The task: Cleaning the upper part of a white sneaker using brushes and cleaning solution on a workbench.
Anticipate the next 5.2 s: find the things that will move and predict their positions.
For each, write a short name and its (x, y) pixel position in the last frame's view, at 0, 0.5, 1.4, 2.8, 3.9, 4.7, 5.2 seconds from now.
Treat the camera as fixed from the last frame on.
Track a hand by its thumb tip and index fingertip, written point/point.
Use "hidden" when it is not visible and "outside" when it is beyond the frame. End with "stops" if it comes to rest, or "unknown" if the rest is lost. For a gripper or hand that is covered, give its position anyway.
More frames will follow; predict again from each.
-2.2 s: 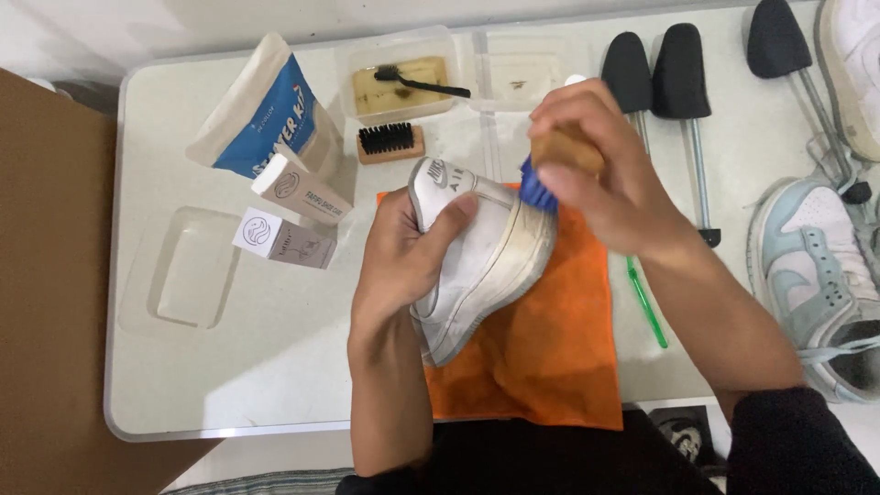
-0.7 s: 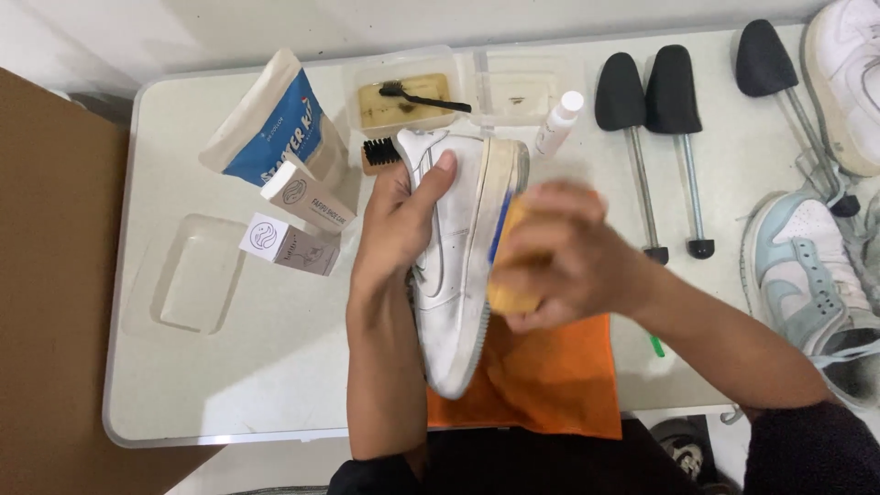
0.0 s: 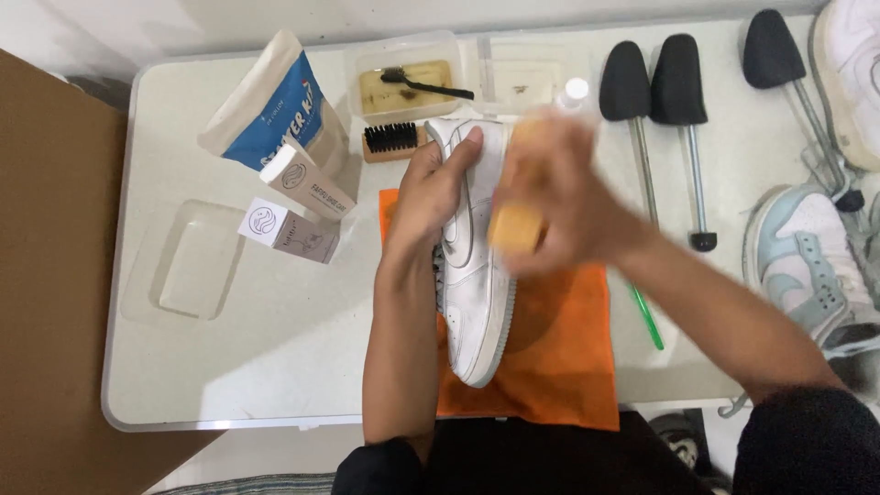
wooden brush with blue bristles: (523, 190) (514, 157) (496, 245) (508, 151) (519, 217) (515, 248) (519, 212)
left hand: (476, 142)/(480, 171) (474, 153)/(479, 179) (458, 152)/(468, 175) (461, 157)/(464, 192) (455, 168)/(462, 193) (453, 164)/(460, 192) (463, 167)/(468, 196)
right hand: (487, 260)/(508, 205) (478, 206)/(493, 157) (494, 300)/(471, 229) (474, 206)/(491, 131) (489, 262)/(498, 211) (500, 308)/(517, 235) (500, 263)/(522, 200)

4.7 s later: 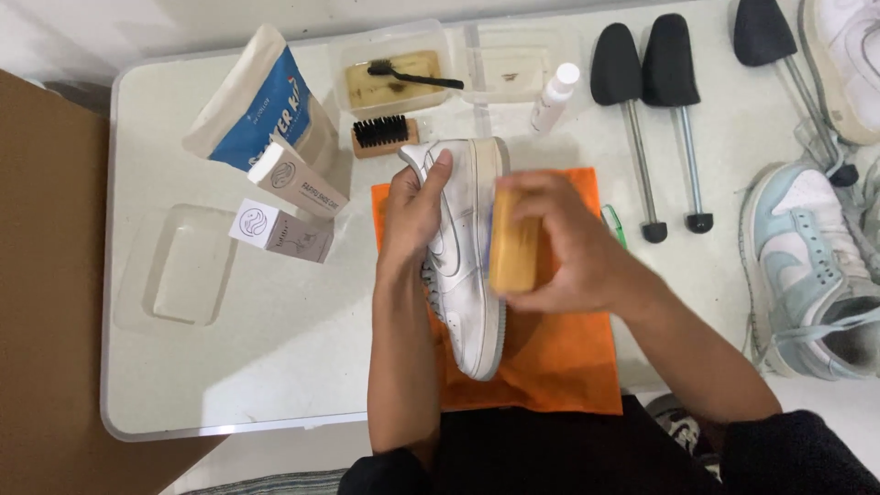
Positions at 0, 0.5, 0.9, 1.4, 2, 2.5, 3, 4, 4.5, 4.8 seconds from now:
white Nike sneaker: (465, 256) (471, 258) (468, 256) (466, 254) (459, 250) (461, 255) (468, 254) (514, 272) (524, 251) (535, 244)
wooden brush with blue bristles: (512, 238) (514, 201) (543, 175) (526, 228) (498, 310) (500, 238) (536, 268) (539, 123) (559, 138) (581, 142)
left hand: (445, 155)/(454, 184) (455, 158)/(461, 188) (449, 172)/(456, 193) (446, 159)/(453, 186) (443, 147)/(453, 172) (445, 158)/(455, 179) (444, 172)/(451, 189) (539, 221)/(494, 163) (533, 221)/(501, 205) (515, 199)/(482, 222)
right hand: (500, 299)/(514, 225) (497, 253)/(517, 189) (506, 228)/(568, 176) (508, 276)/(528, 216) (497, 375)/(476, 320) (478, 282)/(485, 241) (517, 321)/(525, 276) (536, 125)/(546, 88) (554, 137)/(569, 102) (597, 148)/(603, 108)

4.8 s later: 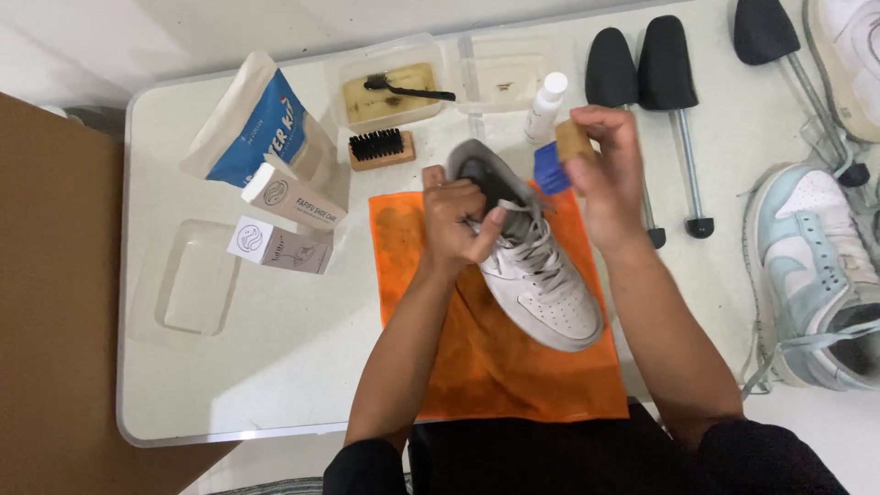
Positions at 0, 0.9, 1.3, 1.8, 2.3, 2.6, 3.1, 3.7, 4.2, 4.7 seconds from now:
white Nike sneaker: (525, 254) (495, 217) (511, 237) (506, 239) (501, 227) (510, 218) (492, 209) (485, 203) (488, 202) (483, 211)
wooden brush with blue bristles: (565, 154) (687, 215) (675, 183) (660, 192) (668, 204) (685, 160) (500, 268) (534, 216) (611, 166) (630, 149)
left hand: (503, 211)/(473, 234) (349, 167)/(401, 172) (391, 210)/(405, 239) (437, 197)/(415, 229) (422, 180)/(385, 232) (460, 212)/(407, 236) (447, 191)/(428, 214) (447, 177)/(431, 203) (446, 179)/(431, 205) (433, 186)/(404, 229)
right hand: (579, 160)/(587, 119) (679, 303)/(769, 181) (704, 201)/(690, 145) (704, 191)/(669, 154) (667, 237)/(681, 172) (696, 176)/(708, 123) (474, 308)/(509, 271) (489, 245)/(549, 233) (546, 172)/(639, 166) (576, 188)/(709, 136)

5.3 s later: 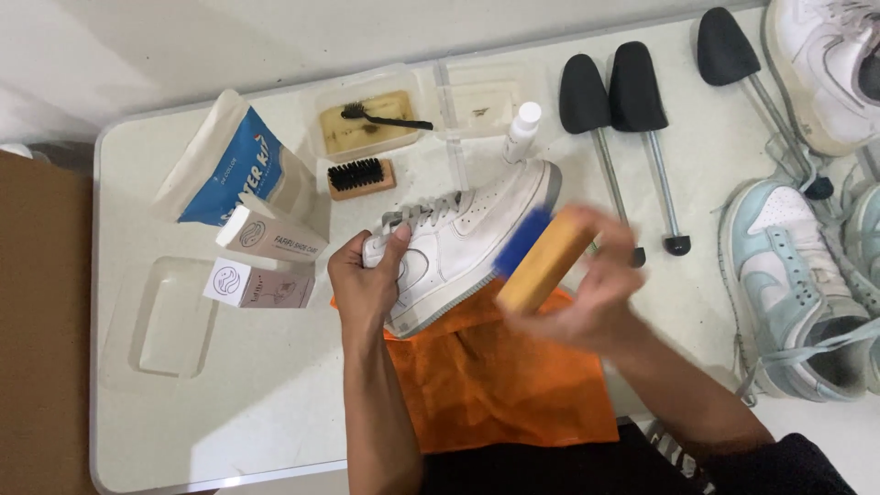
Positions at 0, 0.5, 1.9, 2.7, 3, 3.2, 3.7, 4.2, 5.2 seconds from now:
white Nike sneaker: (458, 247) (460, 246) (463, 244) (458, 244) (468, 249) (473, 235) (445, 261) (437, 278) (441, 273)
wooden brush with blue bristles: (540, 258) (576, 218) (575, 202) (559, 206) (640, 148) (664, 175) (583, 279) (578, 256) (586, 290)
left hand: (406, 227)/(378, 271) (415, 230)/(398, 264) (418, 223)/(409, 258) (414, 216)/(409, 252) (403, 230)/(390, 272) (378, 219)/(369, 266) (351, 219)/(339, 267) (336, 238)/(341, 271) (346, 239)/(341, 277)
right hand: (500, 290)/(606, 254) (513, 252)/(624, 223) (518, 228)/(551, 192) (534, 229)/(548, 172) (599, 163)/(625, 134) (655, 224)/(657, 166) (557, 360)/(539, 288) (576, 278)/(557, 231) (561, 357)/(560, 291)

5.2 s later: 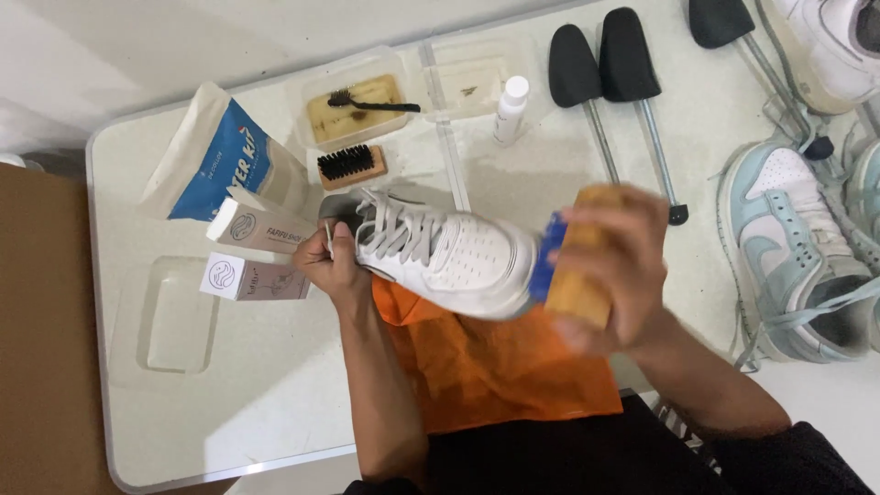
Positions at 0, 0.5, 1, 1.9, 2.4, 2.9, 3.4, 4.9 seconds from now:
white Nike sneaker: (437, 256) (440, 245) (465, 254) (367, 236) (333, 198) (353, 244) (428, 264) (433, 270)
wooden brush with blue bristles: (577, 261) (568, 231) (573, 230) (417, 54) (441, 56) (441, 76) (577, 210) (543, 230)
left hand: (339, 228)/(337, 266) (341, 228)/(346, 249) (494, 308)/(491, 188) (386, 284)/(395, 193) (295, 213)/(379, 179) (370, 324)/(378, 196) (487, 336)/(437, 210) (456, 266)/(450, 232)
right hand: (555, 330)/(552, 264) (553, 295)/(557, 188) (558, 303)/(554, 217) (386, 59)/(439, 14) (416, 71)/(464, 19) (412, 113)/(468, 28) (594, 224)/(573, 179) (534, 328)/(504, 242)

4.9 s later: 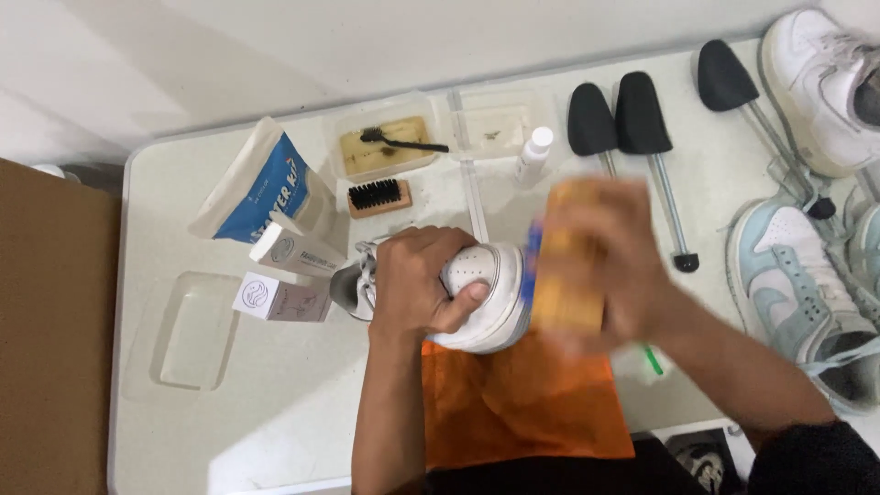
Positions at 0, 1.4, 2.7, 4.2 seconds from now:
white Nike sneaker: (461, 289) (455, 268) (451, 267) (443, 258)
wooden brush with blue bristles: (565, 257) (560, 205) (546, 188) (539, 177)
left hand: (485, 285)/(475, 256) (482, 247)/(467, 240) (474, 238)/(457, 238) (463, 222)/(443, 232)
right hand: (555, 344)/(529, 266) (539, 275)/(529, 224) (515, 252)/(508, 209) (510, 214)/(510, 177)

